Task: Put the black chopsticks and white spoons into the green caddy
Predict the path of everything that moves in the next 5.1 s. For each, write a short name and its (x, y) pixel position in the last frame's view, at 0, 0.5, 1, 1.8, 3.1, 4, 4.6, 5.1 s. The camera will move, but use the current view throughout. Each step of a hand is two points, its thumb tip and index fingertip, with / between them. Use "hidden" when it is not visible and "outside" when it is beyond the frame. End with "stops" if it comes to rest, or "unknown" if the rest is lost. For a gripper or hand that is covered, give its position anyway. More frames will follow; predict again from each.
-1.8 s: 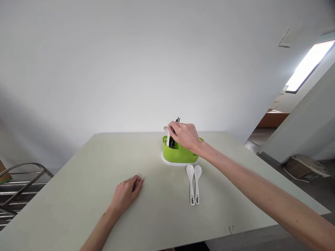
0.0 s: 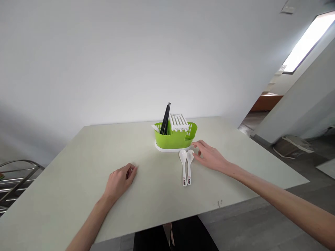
white spoon: (189, 165) (189, 165) (195, 170) (173, 116) (155, 125) stops
white spoon: (184, 166) (184, 166) (184, 166) (184, 166) (184, 166) (184, 166) (168, 174) (163, 168)
right hand: (194, 153)/(191, 148) (193, 154)/(192, 156) (189, 160)/(194, 163) (178, 108)/(180, 117) (170, 144)/(168, 139) (177, 160)/(175, 159) (166, 162)/(165, 153) (162, 149)/(162, 152)

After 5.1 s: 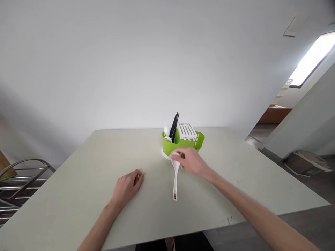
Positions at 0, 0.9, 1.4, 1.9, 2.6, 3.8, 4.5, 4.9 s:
green utensil caddy: (182, 143) (182, 143) (182, 143) (182, 143) (180, 147) (212, 135) stops
white spoon: (167, 131) (167, 131) (167, 131) (164, 131) (200, 122) stops
white spoon: (175, 174) (176, 141) (212, 130) stops
left hand: (143, 174)/(140, 181) (143, 175)/(140, 181) (143, 175)/(140, 182) (142, 175)/(140, 182) (142, 175)/(140, 181) (144, 173)/(140, 181) (151, 169)/(148, 174) (160, 155)/(158, 158)
right hand: (172, 156)/(171, 159) (173, 140)/(172, 142) (175, 133)/(173, 128) (169, 133)/(162, 128) (167, 131)/(165, 133) (211, 122)/(208, 123) (180, 166)/(176, 156) (171, 158)/(169, 150)

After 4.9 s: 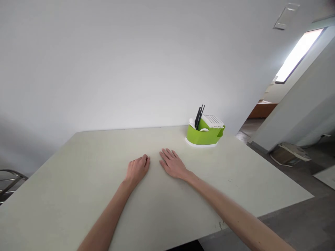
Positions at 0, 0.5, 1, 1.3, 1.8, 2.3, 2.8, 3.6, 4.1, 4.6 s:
green utensil caddy: (204, 134) (204, 134) (204, 134) (204, 134) (204, 134) (204, 134) (204, 134) (200, 134) (182, 137) (169, 148)
left hand: (148, 158)/(147, 163) (145, 169)/(142, 171) (143, 170)/(142, 171) (142, 170)/(141, 170) (142, 170)/(141, 170) (143, 170)/(142, 170) (143, 171)/(143, 171) (145, 170)/(144, 171) (144, 168)/(143, 170) (161, 148)/(146, 130)
right hand: (160, 161)/(159, 153) (161, 161)/(160, 153) (161, 162)/(160, 153) (161, 162)/(161, 154) (175, 165)/(172, 155) (227, 145)/(224, 138) (221, 151)/(217, 136) (217, 152)/(211, 136) (201, 155)/(195, 140) (189, 168)/(181, 150)

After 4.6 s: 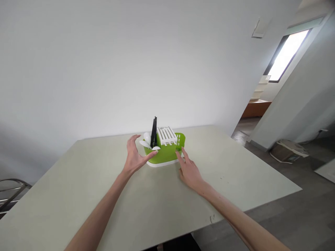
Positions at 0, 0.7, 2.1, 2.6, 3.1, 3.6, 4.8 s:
white spoon: (146, 144) (158, 150) (147, 136) (101, 167) (86, 193) (88, 200) hidden
white spoon: (148, 138) (158, 145) (147, 133) (98, 170) (82, 196) (80, 201) hidden
white spoon: (156, 149) (164, 152) (151, 133) (110, 162) (98, 187) (99, 194) hidden
left hand: (155, 151)/(141, 135) (156, 152)/(153, 147) (132, 112)/(130, 121) (107, 147)/(100, 154) (101, 166)/(91, 172) (103, 170)/(93, 180) (155, 125)/(149, 129)
right hand: (184, 168)/(176, 152) (179, 175)/(175, 155) (179, 174)/(175, 157) (179, 175)/(175, 157) (179, 176)/(175, 160) (180, 177)/(175, 162) (179, 175)/(174, 159)

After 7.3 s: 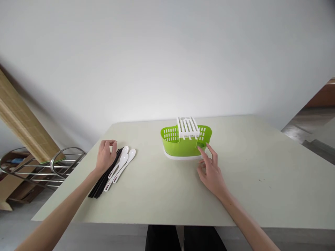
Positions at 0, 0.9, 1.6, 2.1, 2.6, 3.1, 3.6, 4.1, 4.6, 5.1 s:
green utensil caddy: (186, 142) (150, 131) (127, 131) stops
left hand: (117, 144)/(117, 143) (163, 164)/(165, 162) (160, 164)/(158, 168) (160, 160)/(162, 159) (160, 162)/(162, 161) (160, 179)/(163, 176) (164, 192)/(166, 186) (161, 191)/(163, 189) stops
right hand: (202, 166)/(198, 149) (168, 147)/(156, 136) (144, 146)/(134, 132) (179, 157)/(174, 147) (193, 165)/(185, 160) (202, 174)/(194, 171) (207, 177)/(197, 173) (207, 175)/(199, 173) stops

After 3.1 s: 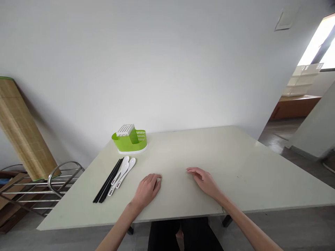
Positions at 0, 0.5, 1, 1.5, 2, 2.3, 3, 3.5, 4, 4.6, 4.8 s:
green utensil caddy: (130, 141) (130, 141) (130, 141) (130, 141) (130, 141) (130, 141) (130, 141) (145, 139) (176, 138) stops
left hand: (159, 181)/(161, 180) (163, 192)/(164, 188) (160, 191)/(162, 190) (160, 191)/(162, 190) (161, 190)/(162, 189) (161, 189)/(162, 189) (120, 148)/(116, 141) (138, 148)/(138, 138) (170, 141)/(170, 135) (133, 157)/(133, 159) (118, 166)/(116, 168)
right hand: (194, 176)/(188, 173) (198, 177)/(190, 175) (198, 176)/(192, 175) (198, 176)/(192, 176) (199, 176)/(193, 175) (199, 176)/(193, 176) (197, 177)/(192, 179) (196, 176)/(191, 179) (197, 175)/(191, 178) (197, 178)/(192, 180) (196, 179)/(192, 181)

